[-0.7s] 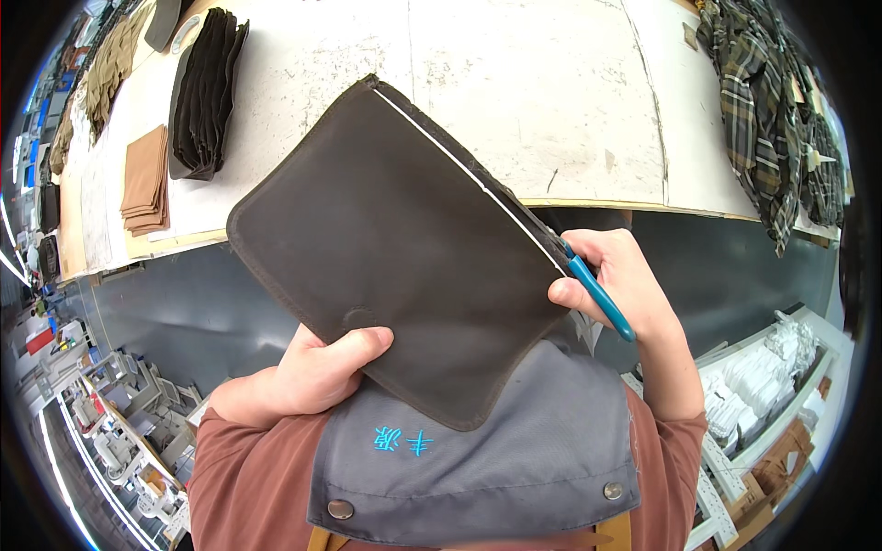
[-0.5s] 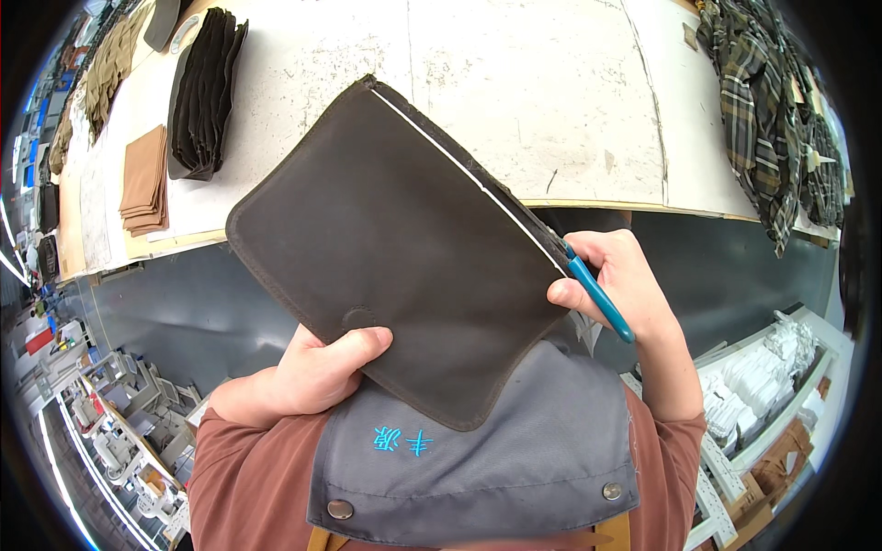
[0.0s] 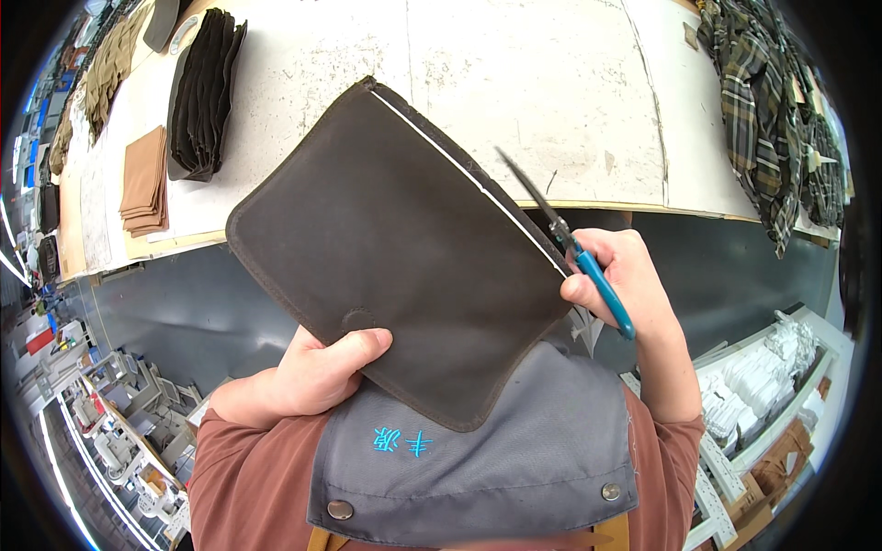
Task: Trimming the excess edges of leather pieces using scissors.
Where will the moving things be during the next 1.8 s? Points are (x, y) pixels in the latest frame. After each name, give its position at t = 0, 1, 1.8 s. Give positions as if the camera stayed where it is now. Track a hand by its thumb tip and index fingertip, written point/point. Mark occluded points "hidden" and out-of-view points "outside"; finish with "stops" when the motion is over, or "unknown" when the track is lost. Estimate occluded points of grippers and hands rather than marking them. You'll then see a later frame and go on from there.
right hand: (543, 290)/(589, 280) (529, 295)/(594, 278) (516, 271)/(573, 251)

